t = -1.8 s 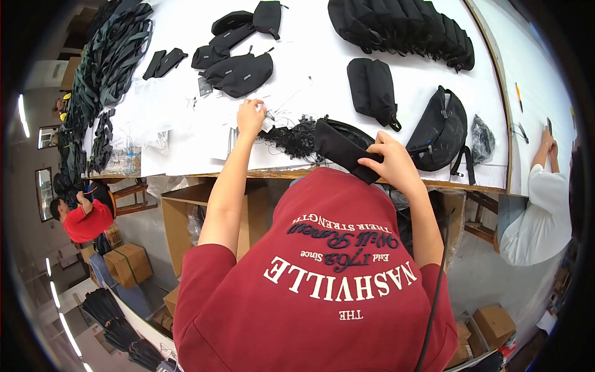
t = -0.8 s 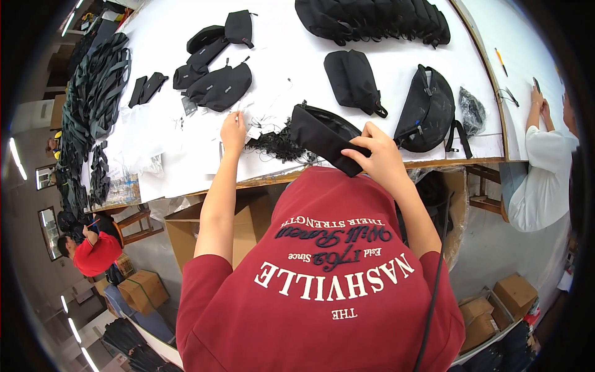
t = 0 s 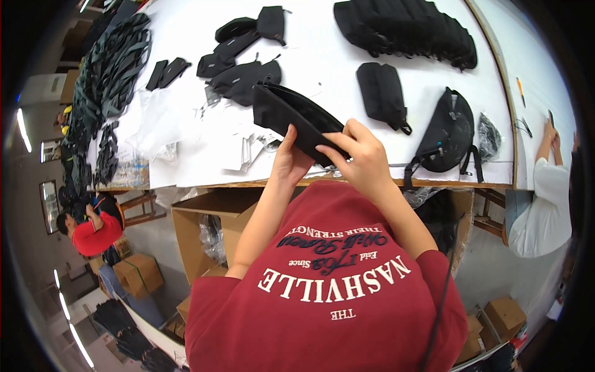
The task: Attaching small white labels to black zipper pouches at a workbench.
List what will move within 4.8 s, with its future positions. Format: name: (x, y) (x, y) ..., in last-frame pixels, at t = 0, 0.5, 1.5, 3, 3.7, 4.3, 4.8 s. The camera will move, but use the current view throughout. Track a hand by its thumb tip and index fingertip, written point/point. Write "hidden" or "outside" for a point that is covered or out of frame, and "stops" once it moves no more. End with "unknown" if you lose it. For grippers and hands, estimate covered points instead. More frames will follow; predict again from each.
black zipper pouch: (297, 121) (262, 119) (259, 109) (283, 117) (287, 155) (296, 175) (300, 180)
left hand: (288, 128)/(305, 122) (246, 118)/(262, 109) (235, 109)/(254, 97) (278, 102)/(293, 103) (264, 153)/(262, 129) (268, 175)/(268, 155) (263, 179)/(268, 171)
right hand: (326, 149)/(330, 137) (332, 137)/(338, 124) (337, 134)/(330, 129) (307, 172)/(303, 164) (324, 166)/(328, 137) (337, 167)/(337, 155) (345, 177)/(348, 179)

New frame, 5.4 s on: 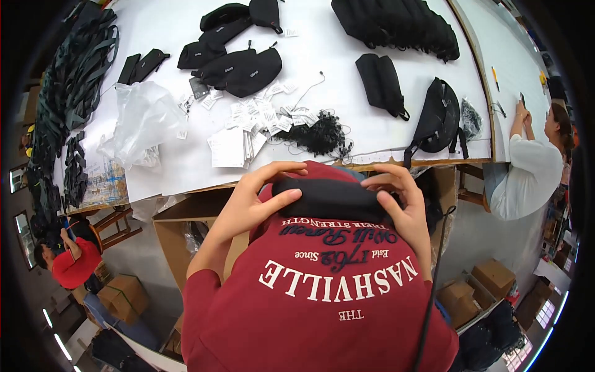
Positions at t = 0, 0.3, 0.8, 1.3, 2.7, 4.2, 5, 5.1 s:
black zipper pouch: (330, 200) (331, 196) (384, 111) (399, 84) (401, 78) stops
black and white hang tag: hidden hidden hidden (228, 152) (218, 130) (289, 149) (299, 168) (296, 167)
thin black tag string: hidden hidden hidden hidden (347, 141) (313, 140) (313, 144) (310, 147)
left hand: (297, 194)/(303, 170) (297, 196)/(295, 187) (254, 141)/(249, 126) (233, 151)/(208, 144) (218, 140)/(212, 134) (299, 147)/(301, 134) (297, 140)/(309, 146) (301, 143)/(306, 146)
right hand: (374, 197)/(373, 188) (368, 197)/(372, 189) (417, 126)/(418, 127) (405, 89)/(411, 94) (348, 132)/(352, 132) (312, 144)/(313, 143) stops

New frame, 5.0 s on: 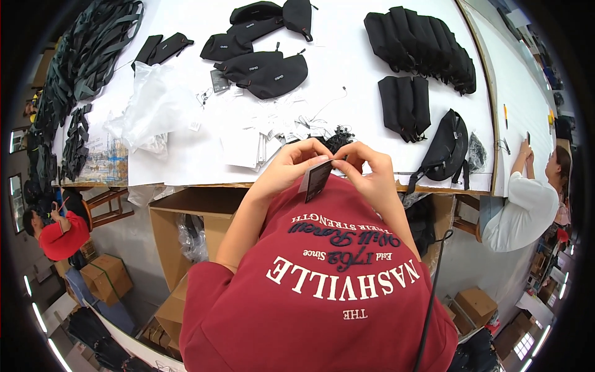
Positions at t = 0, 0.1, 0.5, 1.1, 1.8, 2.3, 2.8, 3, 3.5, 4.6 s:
black zipper pouch: (280, 78) (280, 78) (281, 75) (309, 131) (319, 137) stops
black and white hang tag: (317, 180) (315, 179) (328, 149) (329, 157) (333, 161) (332, 162) (341, 164) (340, 169) (342, 173) (321, 166)
thin black tag string: (335, 159) (331, 162) (328, 158) (324, 153) hidden hidden (345, 152) (346, 157) hidden hidden
left hand: (320, 153)/(330, 160) (324, 156)/(328, 160) (263, 96)/(259, 77) (315, 145)/(310, 145) (321, 157)/(318, 140) (324, 160)/(325, 149) (333, 164)/(334, 156) (340, 165)/(339, 157) (337, 158)/(335, 155) (322, 159)/(322, 154)
right hand: (339, 162)/(342, 159) (335, 162)/(337, 160) (335, 150)/(330, 156) (331, 162)/(330, 161) (351, 164)/(350, 157) (344, 171)/(344, 160) (354, 160)/(353, 154) (351, 162)/(351, 156) (344, 161)/(344, 158) (329, 165)/(330, 161)

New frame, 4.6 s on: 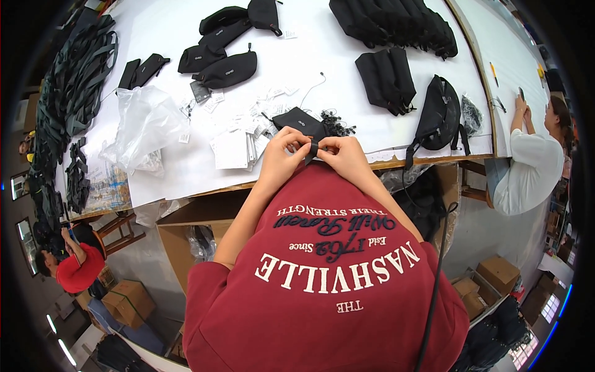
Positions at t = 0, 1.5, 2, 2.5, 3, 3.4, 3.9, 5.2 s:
black zipper pouch: (300, 125) (303, 140) (303, 140) (306, 142) (305, 141) (307, 138) (318, 139) (317, 134)
black and white hang tag: (311, 154) hidden hidden hidden hidden hidden hidden (331, 132)
left hand: (309, 147)/(308, 142) (318, 159)/(316, 155) (317, 161)/(314, 158) (313, 155)/(311, 154) (317, 154)/(317, 151) (318, 156)/(316, 153) (308, 146)/(308, 142) (310, 133)/(305, 126)
right hand: (317, 151)/(318, 148) (331, 148)/(328, 147) (329, 148)/(326, 151) (326, 153)/(325, 152) (331, 146)/(330, 147) (326, 148)/(327, 149) (330, 144)/(327, 147) (354, 139)/(351, 140)

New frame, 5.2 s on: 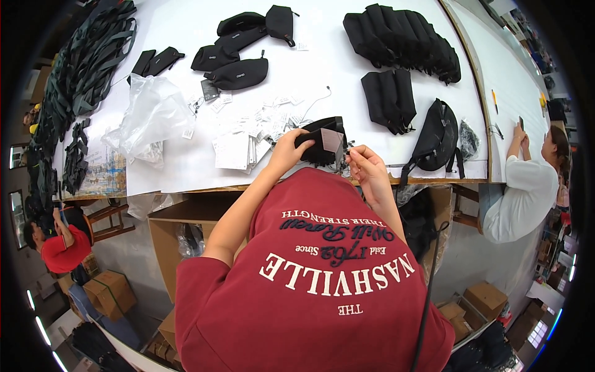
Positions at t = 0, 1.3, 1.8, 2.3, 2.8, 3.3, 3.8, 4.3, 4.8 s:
black zipper pouch: (318, 145) (310, 165) (316, 168) (317, 155) (333, 168) (330, 166) (324, 156) (322, 149) (293, 117)
black and white hang tag: (332, 142) (403, 113) (346, 125) (378, 106) hidden hidden hidden hidden hidden
small white label: hidden hidden hidden hidden hidden hidden (251, 123) (319, 126) hidden
left hand: (311, 143)/(307, 137) (307, 179)/(316, 169) (317, 182)/(326, 176) (298, 168)/(296, 159) (319, 168)/(322, 160) (314, 148)/(315, 142) (251, 125)/(246, 121) (306, 122)/(304, 115) (293, 127)/(296, 111)
right hand: (353, 152)/(350, 152) (420, 125)/(404, 117) (356, 117)/(347, 141) (383, 109)/(380, 126) (342, 163)/(356, 161) (338, 172)/(352, 165) (343, 169)/(355, 164) (338, 163)/(344, 156) (320, 144)/(322, 128)

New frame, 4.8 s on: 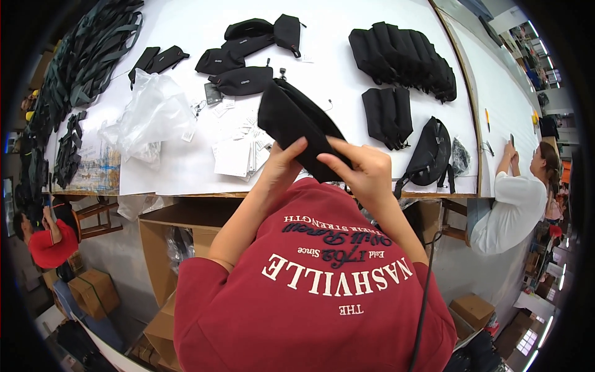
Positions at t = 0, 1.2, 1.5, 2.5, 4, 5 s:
black zipper pouch: (302, 128) (330, 157) (328, 159) (255, 138) (319, 180) (324, 216)
left hand: (300, 138)/(302, 122) (331, 157)/(331, 133) (330, 149)/(333, 137) (230, 129)/(248, 129) (280, 166)/(279, 159) (285, 203)/(285, 196)
right hand: (328, 157)/(331, 142) (364, 103)/(358, 90) (365, 116)/(370, 115) (339, 174)/(335, 167) (358, 174)/(362, 170) (371, 207)/(367, 197)

